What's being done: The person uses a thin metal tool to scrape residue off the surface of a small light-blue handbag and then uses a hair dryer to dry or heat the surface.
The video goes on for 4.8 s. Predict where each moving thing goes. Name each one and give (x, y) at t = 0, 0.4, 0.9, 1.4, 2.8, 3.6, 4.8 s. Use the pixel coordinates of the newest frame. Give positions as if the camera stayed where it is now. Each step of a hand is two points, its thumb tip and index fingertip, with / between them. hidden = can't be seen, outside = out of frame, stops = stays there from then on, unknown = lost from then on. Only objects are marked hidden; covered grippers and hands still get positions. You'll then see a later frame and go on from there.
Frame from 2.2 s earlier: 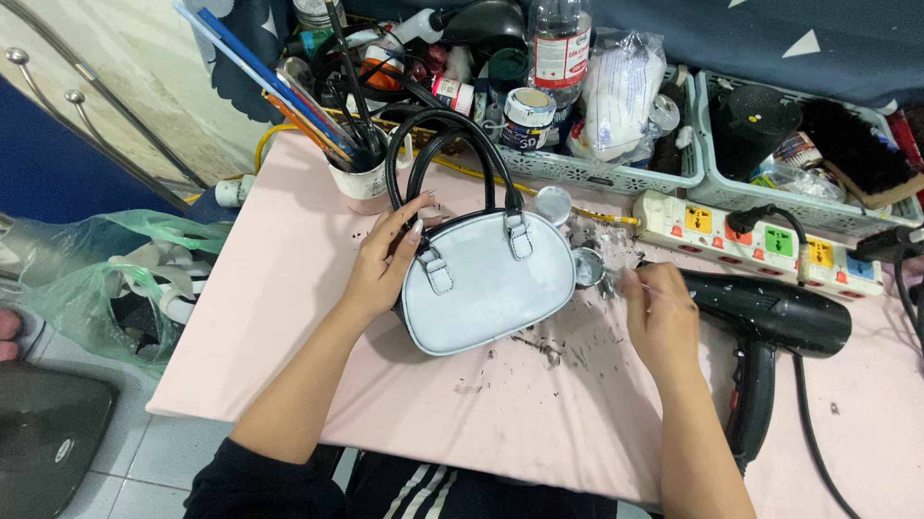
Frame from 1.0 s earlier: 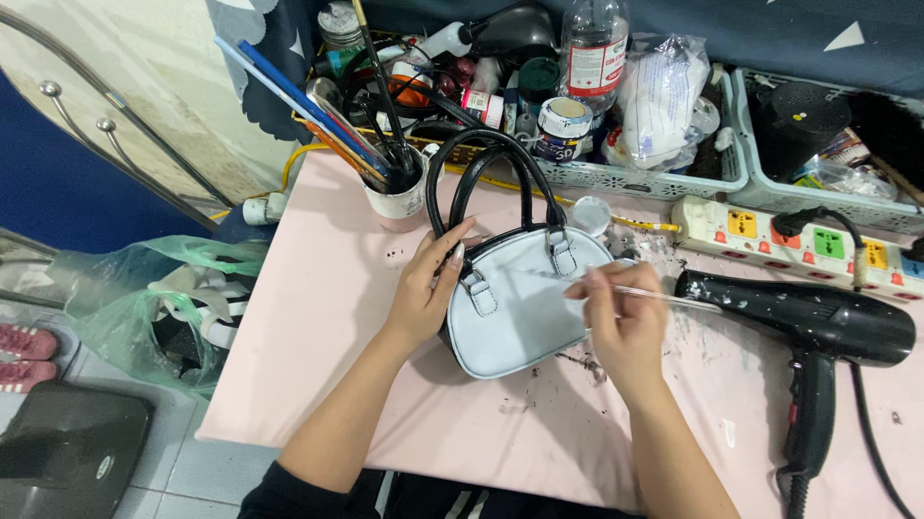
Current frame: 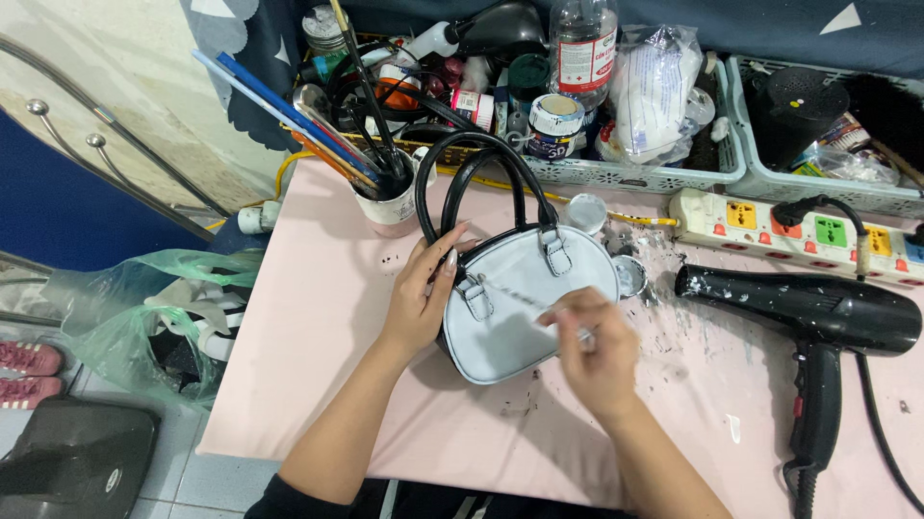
thin metal-tipped brush tool: (566, 323) (563, 359) (561, 359) (567, 355) (581, 369) (606, 359) (693, 295)
right hand: (555, 306)/(571, 316) (539, 328)/(557, 338) (542, 331)/(561, 342) (558, 328)/(570, 336) (555, 336)/(569, 354) (587, 328)/(604, 345) (665, 287)/(675, 291)

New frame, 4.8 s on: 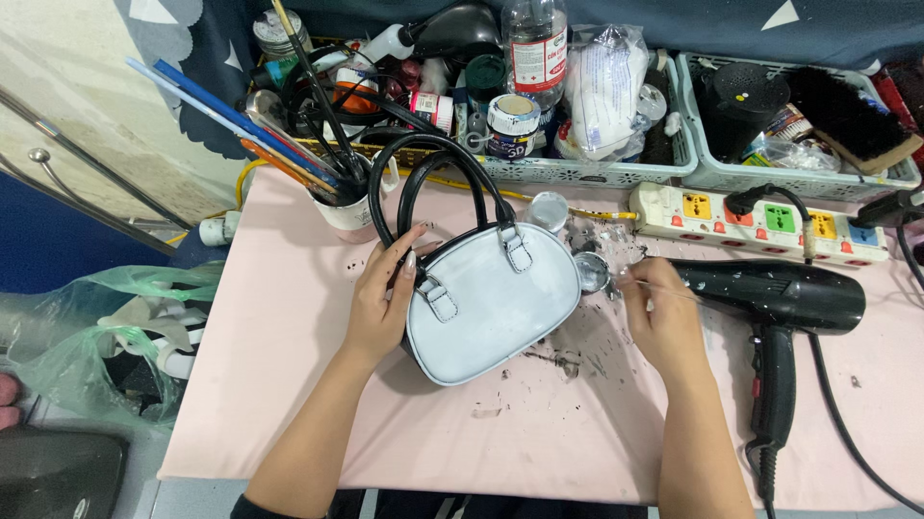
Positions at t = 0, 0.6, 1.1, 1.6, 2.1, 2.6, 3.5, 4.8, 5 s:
thin metal-tipped brush tool: (650, 285) (648, 318) (547, 371) (548, 374) (581, 358) (707, 324) (670, 291) (655, 326) (658, 354)
right hand: (624, 279)/(633, 282) (638, 301)/(640, 310) (523, 341)/(540, 356) (535, 348)/(553, 360) (566, 328)/(577, 341) (681, 291)/(688, 304) (643, 286)/(648, 284) (652, 309)/(658, 321) (640, 332)/(648, 337)

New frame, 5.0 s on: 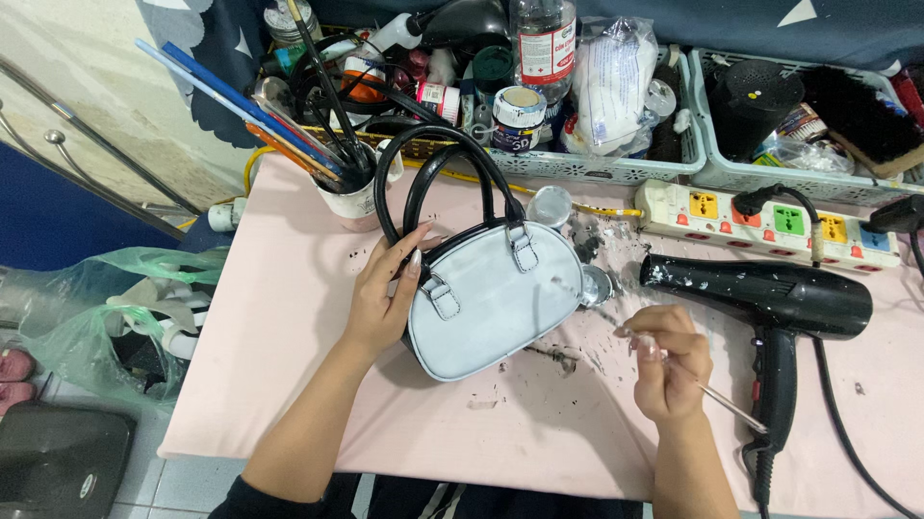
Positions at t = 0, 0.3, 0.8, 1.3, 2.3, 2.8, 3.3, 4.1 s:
thin metal-tipped brush tool: (661, 356) (644, 362) (651, 365) (654, 358) (696, 365) (657, 310) (661, 307) (689, 327)
right hand: (644, 332)/(652, 338) (616, 333)/(631, 342) (615, 333)/(627, 339) (623, 330)/(636, 338) (658, 325)/(664, 333) (633, 297)/(639, 300) (641, 295)/(646, 299) (662, 298)/(669, 304)

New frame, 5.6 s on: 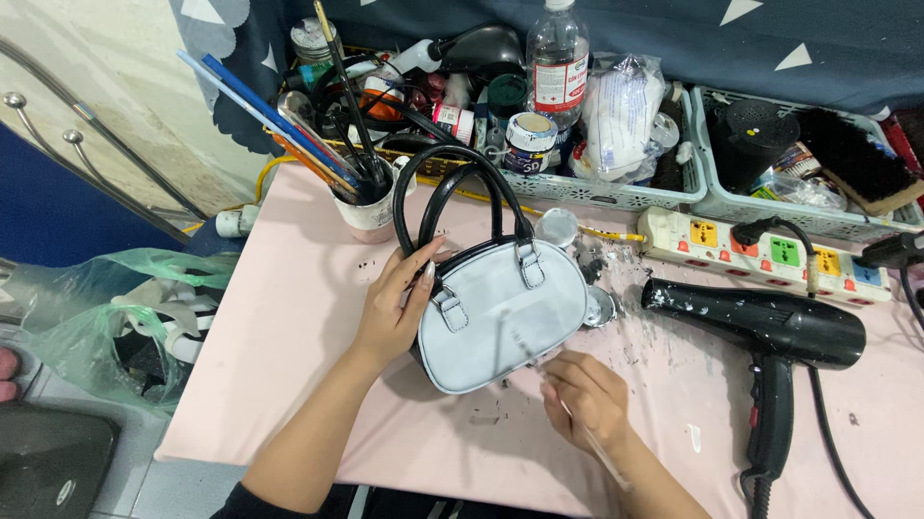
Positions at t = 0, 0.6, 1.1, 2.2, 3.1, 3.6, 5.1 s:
thin metal-tipped brush tool: (564, 402) (629, 391) (639, 372) (644, 362) (704, 334) (669, 334) (613, 365)
right hand: (554, 370)/(566, 384) (605, 350)/(614, 362) (636, 343)/(644, 356) (622, 342)/(625, 350) (691, 315)/(689, 328) (650, 321)/(657, 325) (589, 343)/(599, 352)

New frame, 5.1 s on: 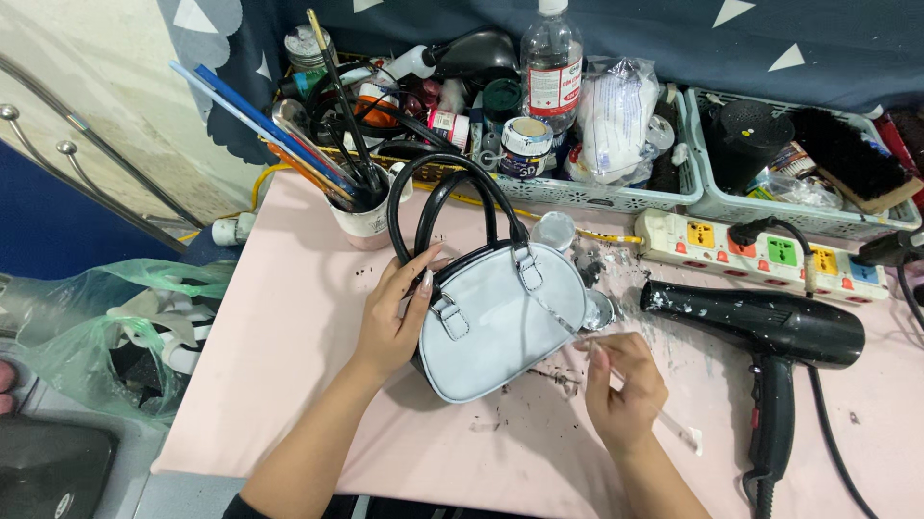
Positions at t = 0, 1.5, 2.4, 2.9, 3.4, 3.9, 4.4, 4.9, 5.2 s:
thin metal-tipped brush tool: (614, 371) (549, 422) (622, 385) (646, 367) (622, 380) (623, 399) (611, 396) (564, 397) (620, 401)
right hand: (589, 349)/(599, 357) (528, 394)/(543, 403) (602, 356)/(610, 365) (618, 348)/(621, 355) (597, 362)/(600, 371) (600, 370)/(612, 380) (588, 380)/(598, 389) (574, 397)/(583, 407) (642, 391)/(639, 376)

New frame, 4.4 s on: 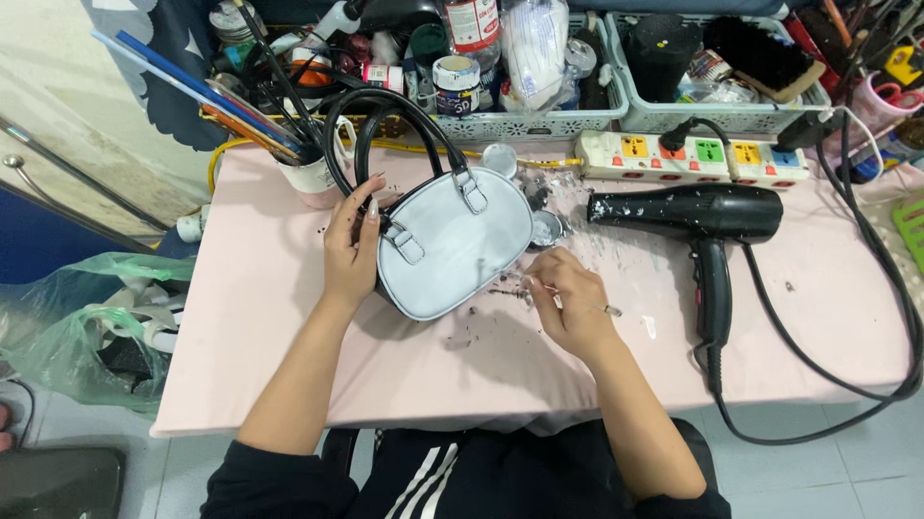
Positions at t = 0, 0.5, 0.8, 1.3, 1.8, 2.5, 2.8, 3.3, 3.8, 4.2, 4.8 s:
thin metal-tipped brush tool: (563, 293) (524, 303) (579, 305) stops
black hair dryer: (703, 211) (703, 211) (703, 211) (709, 216) (735, 205) (729, 214) (742, 230) (768, 230) (695, 166) (718, 153) (658, 179)
right hand: (536, 276)/(545, 279) (526, 294)/(534, 300) (590, 283)/(584, 269) (693, 284)/(749, 262) (697, 274)/(718, 269) (699, 276)/(727, 260) (726, 285)/(750, 280) (779, 292)/(791, 280) (695, 202)/(724, 166) (716, 179)/(766, 128) (703, 190)/(731, 158)

